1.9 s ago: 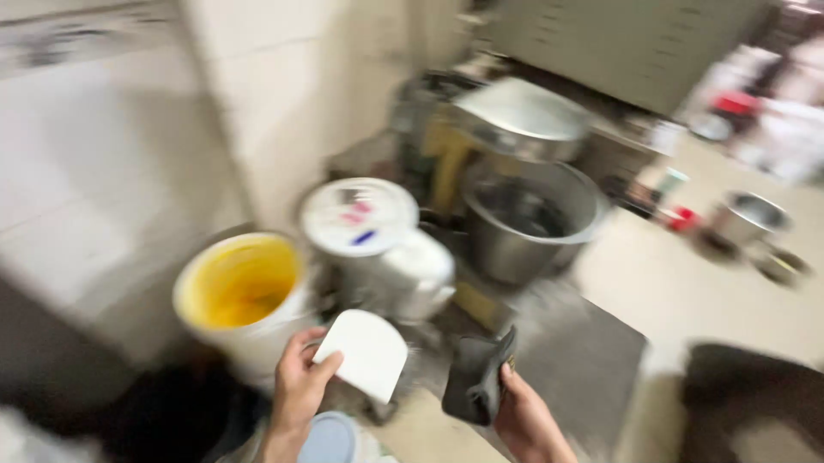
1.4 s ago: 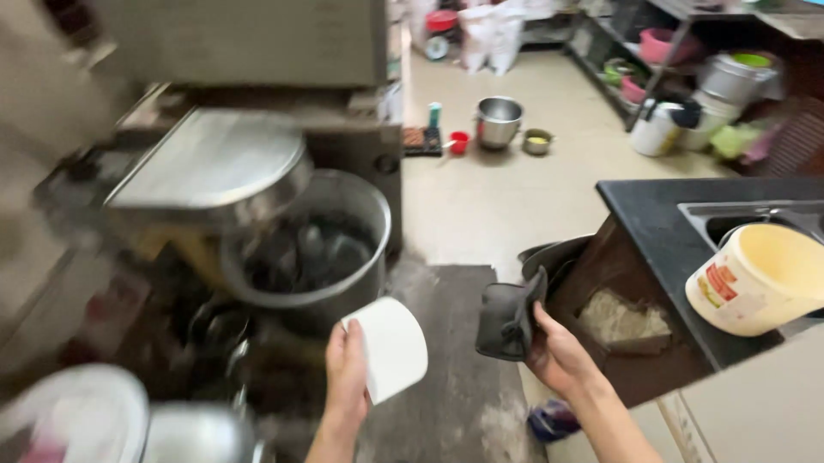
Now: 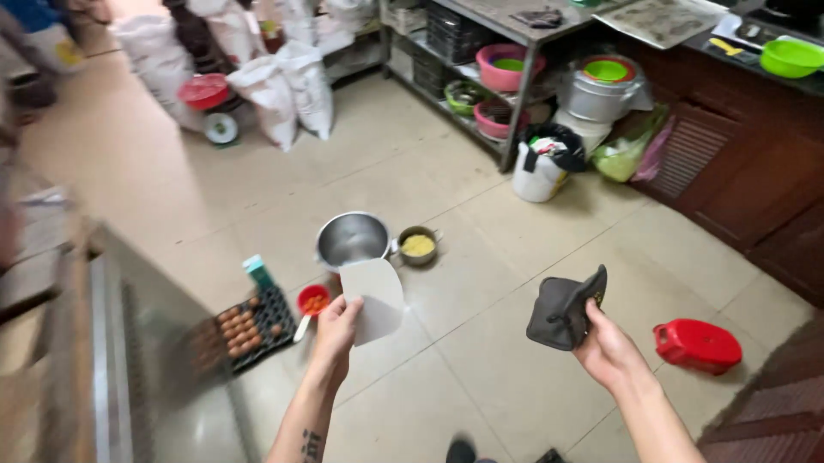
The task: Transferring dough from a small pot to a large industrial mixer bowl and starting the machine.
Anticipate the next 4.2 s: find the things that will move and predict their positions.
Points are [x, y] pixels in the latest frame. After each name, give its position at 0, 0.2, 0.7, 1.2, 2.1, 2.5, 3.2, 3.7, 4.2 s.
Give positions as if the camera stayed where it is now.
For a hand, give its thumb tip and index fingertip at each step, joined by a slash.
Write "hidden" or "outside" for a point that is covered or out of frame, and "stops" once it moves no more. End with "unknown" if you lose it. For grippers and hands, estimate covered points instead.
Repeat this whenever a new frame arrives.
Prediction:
white plastic dough scraper: [373, 298] [389, 235] [370, 170] [389, 161] [388, 205] [365, 232] [345, 248] [342, 261] [341, 261]
black pot holder: [565, 310] [553, 246] [480, 155] [471, 170] [445, 239] [435, 227] [394, 162] [350, 216] [358, 236]
small two-handled pot: [417, 246] [417, 246] [417, 246] [417, 246] [420, 244] [418, 239] [395, 186] [354, 226] [348, 230]
yellow dough: [417, 244] [417, 244] [417, 244] [417, 244] [420, 250] [418, 243] [393, 182] [350, 227] [363, 266]
left hand: [360, 299]/[366, 305] [378, 232]/[383, 228] [361, 168]/[363, 169] [382, 160]/[385, 162] [386, 207]/[386, 205] [363, 235]/[360, 230] [344, 252]/[339, 248] [339, 263]/[338, 262] [338, 263]/[336, 262]
right hand: [588, 299]/[568, 292] [569, 232]/[556, 231] [488, 141]/[481, 148] [474, 158]/[469, 166] [442, 235]/[440, 240] [429, 225]/[430, 226] [392, 167]/[392, 161] [362, 218]/[359, 211] [365, 236]/[366, 234]

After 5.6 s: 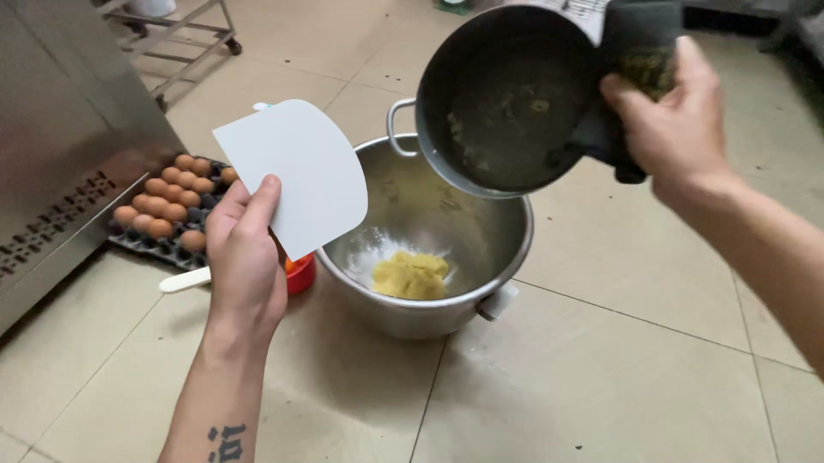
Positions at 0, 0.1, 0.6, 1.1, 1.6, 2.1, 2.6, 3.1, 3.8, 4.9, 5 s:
white plastic dough scraper: [296, 174] [353, 174] [625, 308] [575, 355] [557, 396] [554, 430] [552, 411] [546, 423] [540, 442] [512, 391] [523, 405]
black pot holder: [631, 87] [742, 104] [765, 390] outside outside outside outside outside outside outside outside
small two-handled pot: [512, 103] [592, 100] [673, 364] [548, 396] [542, 393] [532, 406] [527, 409] [523, 417] [509, 426] stops
left hand: [271, 178]/[285, 162] [328, 176]/[341, 160] [608, 296]/[608, 311] [543, 371]/[554, 350] [528, 391]/[540, 386] [539, 416]/[553, 421] [521, 416]/[534, 400] [534, 414]/[549, 408] [529, 433]/[543, 431] [494, 411]/[499, 395] [498, 425]/[507, 406]
right hand: [611, 83]/[629, 57] [715, 82]/[746, 61] [762, 370]/[768, 375] outside outside outside outside outside outside outside outside

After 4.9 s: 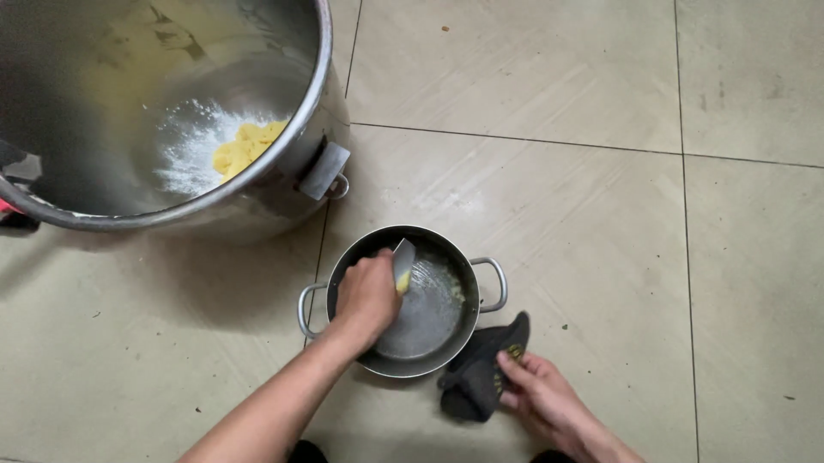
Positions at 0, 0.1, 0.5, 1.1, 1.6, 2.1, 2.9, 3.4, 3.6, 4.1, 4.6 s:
white plastic dough scraper: [403, 265] [417, 276] [443, 313] [446, 288] [427, 306] [445, 301] [408, 274] [435, 317] [414, 302] [440, 313] [380, 278]
black pot holder: [483, 369] [492, 346] [457, 376] [499, 352] [447, 416] [472, 366] [483, 367] [447, 396] [436, 410] [472, 366] [500, 380]
small two-handled pot: [403, 301] [401, 303] [407, 300] [406, 302] [395, 308] [399, 307] [396, 304] [402, 307] [394, 308] [399, 310] [384, 312]
left hand: [383, 292]/[391, 273] [389, 305]/[401, 281] [425, 313]/[448, 306] [423, 316]/[428, 301] [417, 305]/[415, 287] [427, 324]/[430, 305] [381, 289]/[393, 279] [417, 311]/[431, 308] [396, 298]/[416, 291] [426, 315]/[426, 304] [384, 298]/[375, 291]
right hand: [499, 357]/[488, 360] [508, 335]/[496, 340] [467, 360]/[466, 368] [506, 340]/[505, 352] [463, 406]/[453, 416] [474, 351]/[475, 359] [491, 352]/[496, 363] [457, 374]/[455, 377] [447, 393]/[458, 403] [477, 348]/[477, 358] [507, 370]/[514, 382]

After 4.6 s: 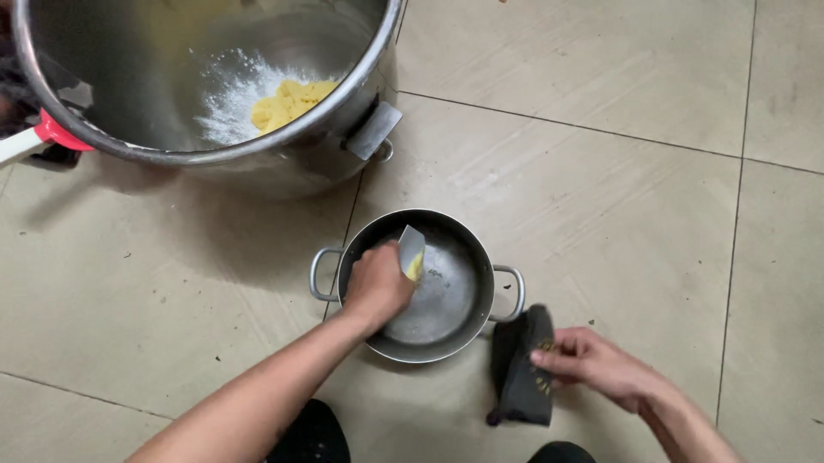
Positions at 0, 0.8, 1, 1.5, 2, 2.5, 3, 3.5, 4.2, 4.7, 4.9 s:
white plastic dough scraper: [411, 252] [415, 242] [449, 262] [448, 270] [479, 285] [437, 226] outside outside [445, 274] [491, 282] [594, 263]
black pot holder: [523, 368] [508, 364] [509, 330] [481, 382] [500, 354] [536, 359] [599, 269] [587, 273] [540, 208] [545, 222] [683, 264]
small two-handled pot: [416, 286] [420, 285] [420, 285] [429, 279] [439, 282] [449, 281] [449, 281] [449, 281] [449, 281] [483, 279] [593, 252]
left hand: [413, 272]/[404, 265] [409, 267]/[405, 256] [429, 287]/[436, 269] [430, 267]/[452, 259] [462, 292]/[464, 280] [412, 227]/[441, 207] outside outside [431, 257]/[445, 214] [436, 245]/[472, 199] [479, 243]/[509, 199]
right hand: [531, 358]/[537, 371] [525, 352]/[521, 365] [519, 318]/[517, 329] [489, 371]/[491, 378] [506, 340]/[506, 347] [553, 346]/[550, 358] [627, 285]/[612, 279] [610, 255]/[584, 261] [543, 201]/[535, 200] [549, 214]/[550, 222] [696, 260]/[687, 261]

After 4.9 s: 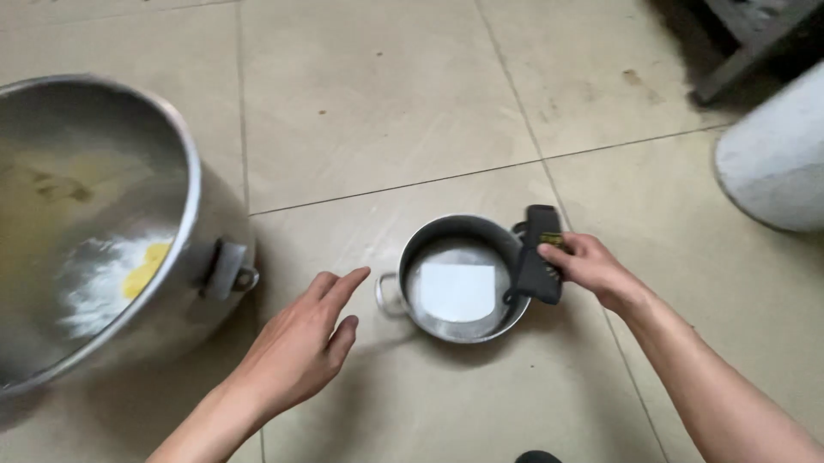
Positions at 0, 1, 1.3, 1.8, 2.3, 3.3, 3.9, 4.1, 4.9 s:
white plastic dough scraper: [458, 291] [673, 218] stops
black pot holder: [537, 256] outside hidden hidden hidden hidden hidden hidden hidden
small two-handled pot: [463, 279] [677, 213] stops
left hand: [353, 320]/[367, 274] [568, 160]/[569, 110] unknown
right hand: [542, 250]/[538, 252] outside unknown

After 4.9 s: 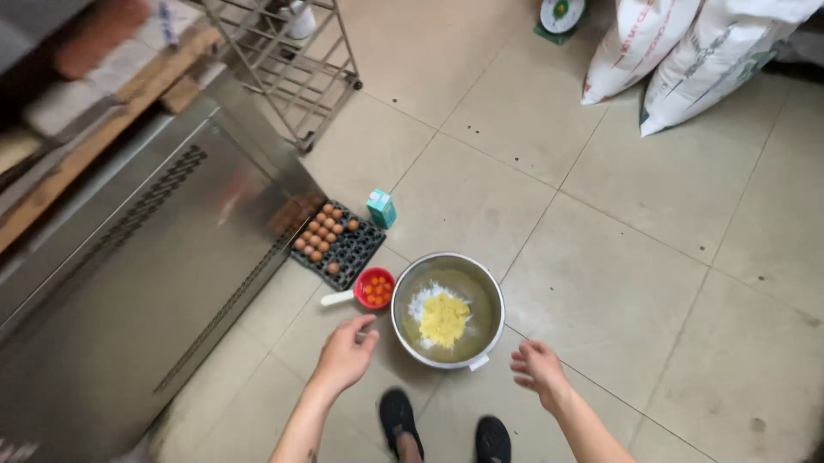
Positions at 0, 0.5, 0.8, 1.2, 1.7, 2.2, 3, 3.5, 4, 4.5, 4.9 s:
large steel mixer bowl: [447, 310] [451, 310] [445, 309] [412, 305] [147, 462] outside outside outside outside outside outside
yellow dough: [444, 319] [444, 309] [441, 305] [410, 317] outside outside outside outside outside outside outside
left hand: [375, 332]/[375, 317] [419, 270]/[416, 265] [422, 269]/[414, 271] [348, 315]/[347, 321] outside outside outside outside outside outside outside
right hand: [523, 343]/[517, 345] [492, 347]/[499, 351] [495, 345]/[493, 348] [492, 304]/[497, 317] [203, 331]/[236, 324] outside outside outside outside outside outside

